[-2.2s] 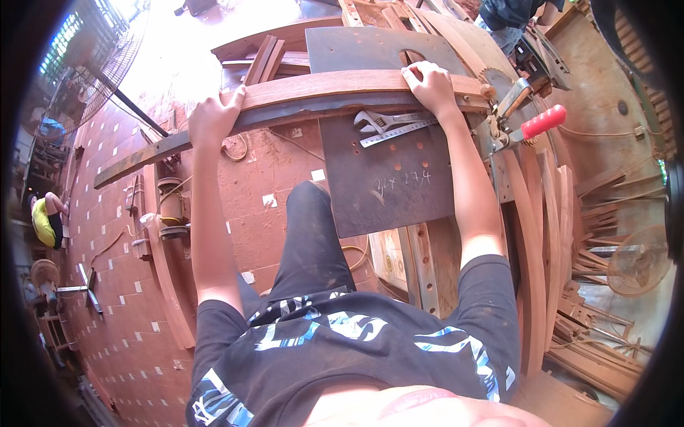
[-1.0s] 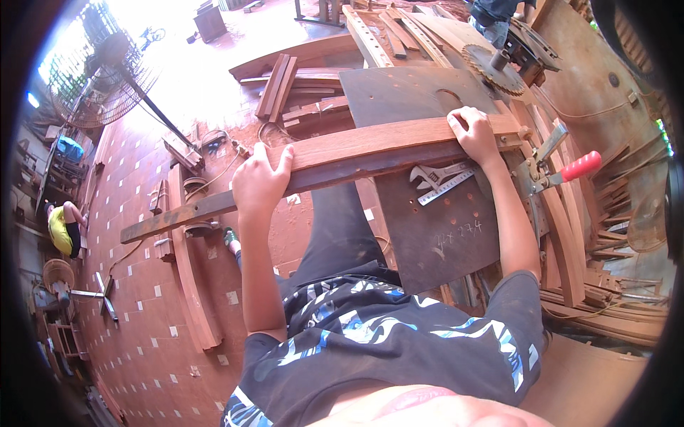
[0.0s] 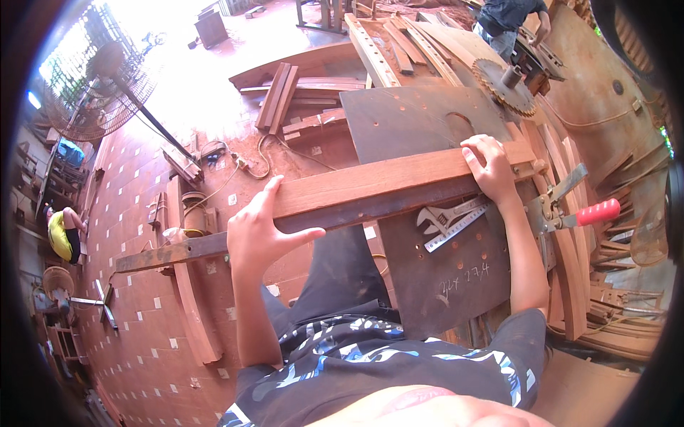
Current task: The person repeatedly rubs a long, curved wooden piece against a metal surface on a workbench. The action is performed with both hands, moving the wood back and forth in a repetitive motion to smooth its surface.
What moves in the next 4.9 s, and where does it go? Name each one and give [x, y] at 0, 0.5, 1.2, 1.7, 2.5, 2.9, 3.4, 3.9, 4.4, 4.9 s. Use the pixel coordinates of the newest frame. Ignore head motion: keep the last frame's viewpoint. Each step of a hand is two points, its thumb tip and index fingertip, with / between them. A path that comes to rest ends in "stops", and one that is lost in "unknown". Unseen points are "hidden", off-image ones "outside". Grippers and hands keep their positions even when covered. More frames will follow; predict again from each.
long curved wooden piece: [393, 173] [395, 164] [400, 153] [402, 151] [398, 141] [392, 143] [391, 147] [387, 160] [385, 175] [383, 196]
sliding metal saw table with fence: [436, 209] [437, 206] [442, 213] [438, 213] [429, 199] [424, 197] [425, 204] [433, 220] [434, 235] [429, 251]
left hand: [323, 232]/[277, 179] [324, 222]/[272, 170] [316, 208]/[260, 164] [313, 203]/[256, 163] [298, 193]/[247, 154] [290, 192]/[238, 147] [298, 198]/[253, 145] [308, 214]/[262, 166] [305, 230]/[250, 181] [302, 254]/[248, 203]
right hand: [467, 151]/[467, 146] [467, 142]/[467, 139] [465, 135]/[462, 131] [466, 135]/[466, 128] [458, 128]/[456, 117] [457, 131]/[459, 126] [453, 137]/[456, 125] [453, 151]/[456, 133] [448, 165]/[449, 147] [460, 173]/[458, 167]

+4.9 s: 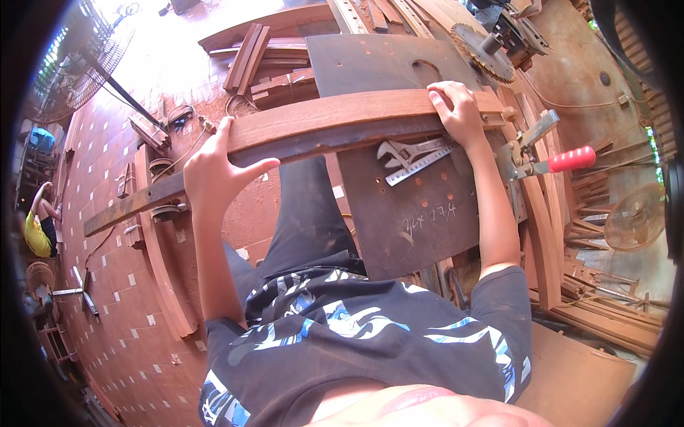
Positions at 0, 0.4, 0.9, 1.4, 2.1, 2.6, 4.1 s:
long curved wooden piece: [358, 107] [360, 105] [361, 107] [383, 84] [402, 60] [399, 54] [378, 76]
sliding metal saw table with fence: [404, 160] [408, 152] [407, 149] [429, 141] [437, 115] [429, 107] [426, 126]
left hand: [278, 164]/[224, 119] [283, 165]/[226, 120] [285, 171]/[233, 120] [301, 135]/[249, 95] [315, 100]/[260, 68] [305, 91]/[252, 63] [314, 120]/[256, 79]
right hand: [433, 93]/[431, 88] [437, 85]/[433, 85] [440, 90]/[438, 82] [452, 72]/[454, 56] [455, 56]/[457, 43] [450, 51]/[449, 38] [439, 73]/[437, 62]

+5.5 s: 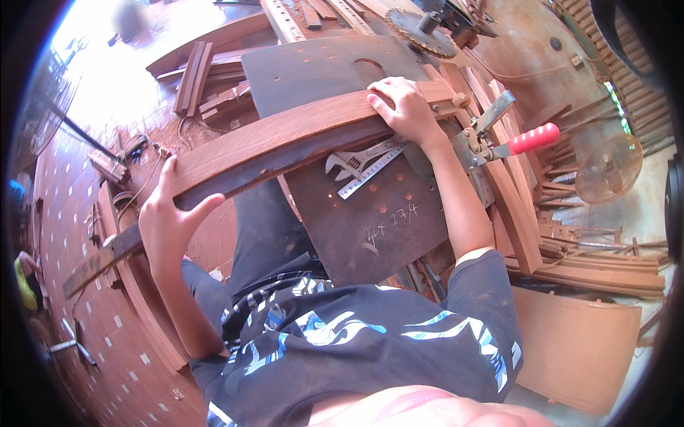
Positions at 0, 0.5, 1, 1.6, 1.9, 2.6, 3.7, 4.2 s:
long curved wooden piece: [310, 118] [328, 109] [309, 53] [291, 18] [285, 7] [285, 13] [318, 75] [329, 126]
sliding metal saw table with fence: [355, 162] [371, 146] [356, 100] [336, 59] [323, 42] [324, 49] [375, 122] [390, 167]
left hand: [222, 197]/[171, 157] [245, 191]/[193, 148] [218, 122]/[176, 94] [207, 76]/[170, 58] [203, 59]/[173, 46] [210, 59]/[181, 46] [244, 141]/[190, 112] [265, 198]/[200, 159]
right hand: [371, 97]/[374, 89] [397, 79]/[399, 79] [366, 33]/[367, 32] [342, 2]/[343, 2] outside outside [385, 56]/[384, 50] unknown

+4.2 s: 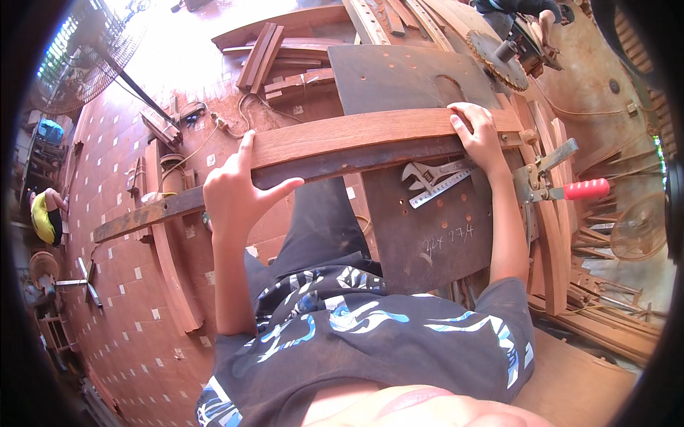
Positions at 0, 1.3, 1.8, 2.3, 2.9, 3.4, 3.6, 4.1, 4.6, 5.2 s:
long curved wooden piece: [374, 127] [381, 112] [390, 105] [388, 92] [386, 89] [374, 96] [375, 100] [371, 113] [370, 126] [370, 129]
sliding metal saw table with fence: [422, 175] [429, 187] [437, 194] [437, 191] [435, 189] [434, 188] [437, 185] [431, 189] [421, 184] [418, 179]
left hand: [302, 181]/[247, 132] [296, 163]/[240, 118] [287, 152]/[232, 108] [282, 140]/[229, 94] [274, 139]/[227, 92] [289, 148]/[235, 97] [289, 156]/[238, 99] [287, 168]/[231, 117] [272, 177]/[226, 135] [233, 150]/[230, 141]

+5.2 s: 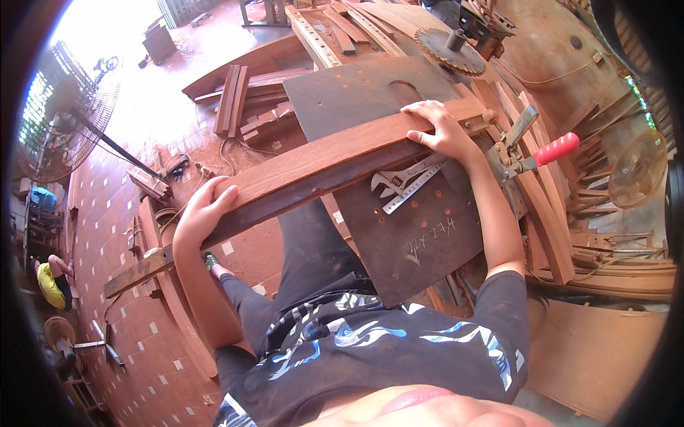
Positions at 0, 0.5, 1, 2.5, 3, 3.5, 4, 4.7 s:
long curved wooden piece: [347, 144] [345, 145] [338, 144] [337, 139] [337, 139] [329, 143] [327, 142] [333, 146]
left hand: [232, 187]/[227, 179] [237, 193]/[229, 176] [243, 198]/[221, 164] [243, 193]/[226, 166] [247, 191]/[231, 168] [245, 190]/[229, 167] [250, 189]/[230, 162] [234, 180]/[224, 172]
right hand: [409, 134]/[406, 109] [417, 129]/[418, 102] [423, 123]/[424, 100] [434, 120]/[426, 99] [432, 105]/[428, 92] stops

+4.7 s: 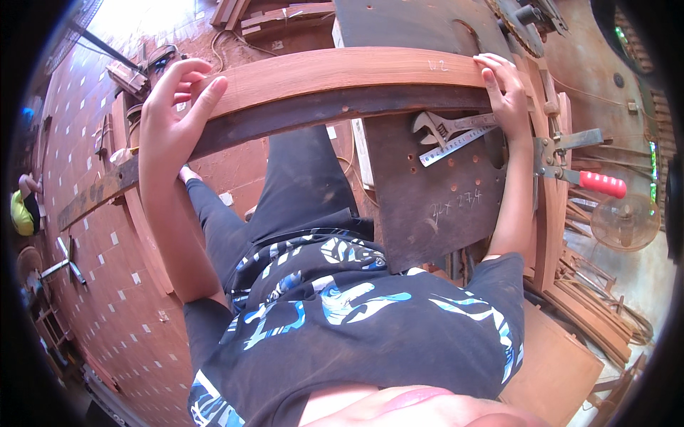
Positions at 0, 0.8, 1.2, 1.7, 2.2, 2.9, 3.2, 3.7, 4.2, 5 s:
long curved wooden piece: [363, 67] [380, 59] outside outside outside outside outside outside outside [398, 75]
sliding metal saw table with fence: [433, 132] [442, 121] [432, 64] [423, 10] outside outside outside outside [445, 46] [467, 153]
left hand: [219, 82]/[207, 71] [227, 89]/[229, 56] [212, 3]/outside outside outside outside outside outside outside/[212, 16] [230, 90]/[209, 104]
right hand: [482, 69]/[479, 58] [472, 58]/[472, 49] [453, 6]/[451, 0] outside outside outside outside outside outside [495, 80]/[489, 69]

